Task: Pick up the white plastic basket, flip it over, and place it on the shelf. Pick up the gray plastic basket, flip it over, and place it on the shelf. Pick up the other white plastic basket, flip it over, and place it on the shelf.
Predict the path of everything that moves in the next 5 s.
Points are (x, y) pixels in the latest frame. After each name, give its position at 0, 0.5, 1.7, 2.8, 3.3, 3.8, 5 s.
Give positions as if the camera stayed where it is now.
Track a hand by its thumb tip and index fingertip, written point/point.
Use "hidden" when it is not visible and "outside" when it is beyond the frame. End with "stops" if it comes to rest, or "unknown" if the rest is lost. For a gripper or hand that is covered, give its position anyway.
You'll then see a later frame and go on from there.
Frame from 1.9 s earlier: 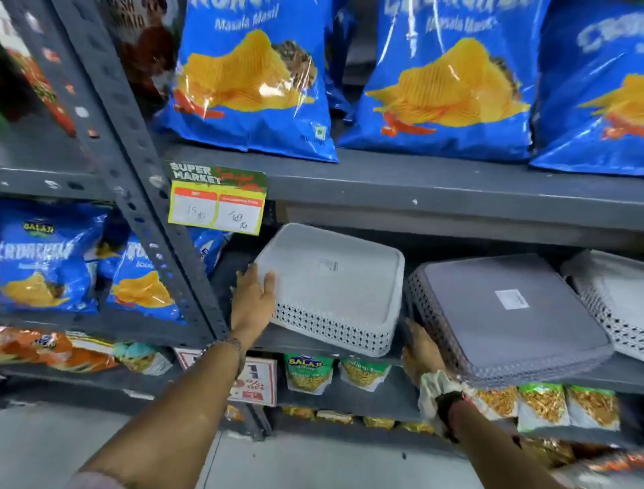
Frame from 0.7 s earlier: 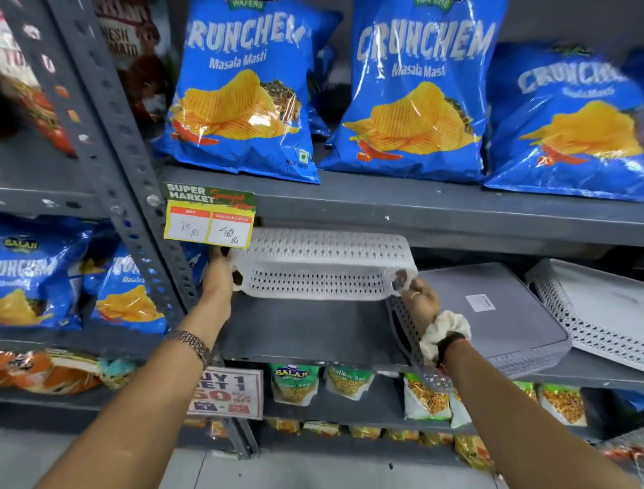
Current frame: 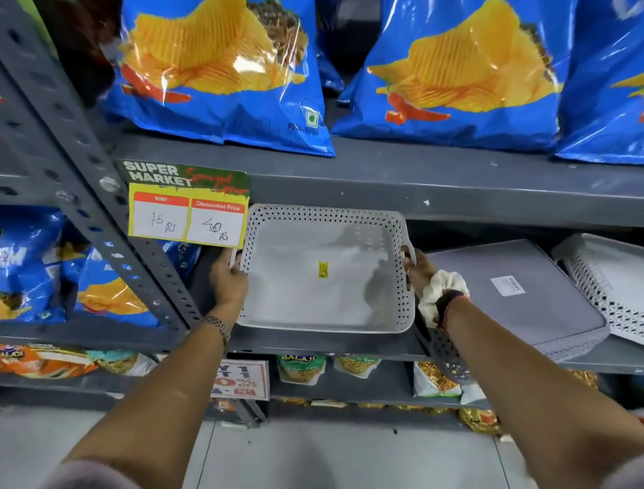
white perforated plastic basket: (324, 269) (323, 276) (282, 270) stops
gray perforated plastic basket: (515, 302) (515, 302) (495, 306) (513, 283) (485, 278) (493, 286) (495, 284)
white perforated plastic basket: (609, 282) (609, 282) (609, 282) (609, 282) (609, 282) (609, 282) (612, 301)
left hand: (233, 271)/(236, 243) (238, 268)/(247, 262) (435, 364)/(423, 339) (434, 286)/(419, 260) (418, 275)/(420, 249) (429, 278)/(434, 238) (615, 264)/(579, 277)
right hand: (403, 257)/(402, 249) (389, 266)/(399, 264) (604, 301)/(575, 315) (608, 288)/(612, 274) (565, 267)/(562, 267) (587, 271)/(580, 265) unknown

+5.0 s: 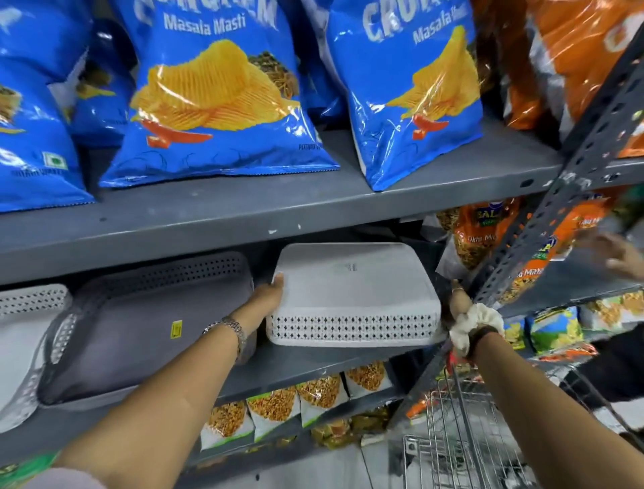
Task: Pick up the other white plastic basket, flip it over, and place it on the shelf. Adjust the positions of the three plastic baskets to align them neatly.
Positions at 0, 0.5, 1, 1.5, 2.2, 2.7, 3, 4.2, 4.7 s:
white perforated plastic basket: (22, 348) (22, 348) (22, 348) (22, 348) (22, 348) outside outside outside outside
white perforated plastic basket: (354, 292) (356, 281) (349, 284) (341, 287) (338, 289) (325, 289) (318, 290) stops
left hand: (281, 271)/(275, 288) (258, 267)/(274, 272) (264, 297)/(269, 278) (263, 300)/(259, 272) (83, 329)/(89, 303) (25, 350)/(20, 351) (56, 349)/(58, 353) (38, 342)/(42, 326) (39, 340)/(37, 323)

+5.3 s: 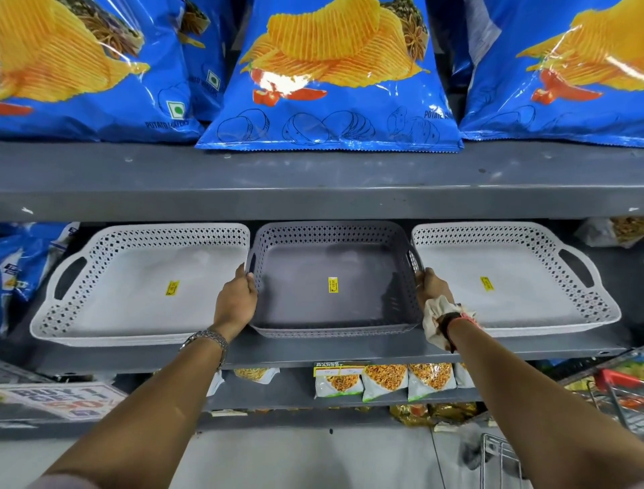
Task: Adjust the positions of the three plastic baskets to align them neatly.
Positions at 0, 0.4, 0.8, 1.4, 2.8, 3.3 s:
white perforated plastic basket: (152, 283) (152, 282) (150, 286) (143, 295) stops
gray perforated plastic basket: (334, 279) (333, 275) (333, 284) (332, 296) stops
white perforated plastic basket: (506, 278) (504, 275) (506, 282) (513, 293) stops
left hand: (249, 273)/(246, 269) (249, 267)/(248, 265) (246, 283)/(246, 280) (243, 292)/(242, 293) (242, 300)/(239, 293) (242, 299)/(237, 288)
right hand: (421, 281)/(421, 282) (420, 275)/(418, 273) (421, 290)/(418, 285) (424, 300)/(421, 295) stops

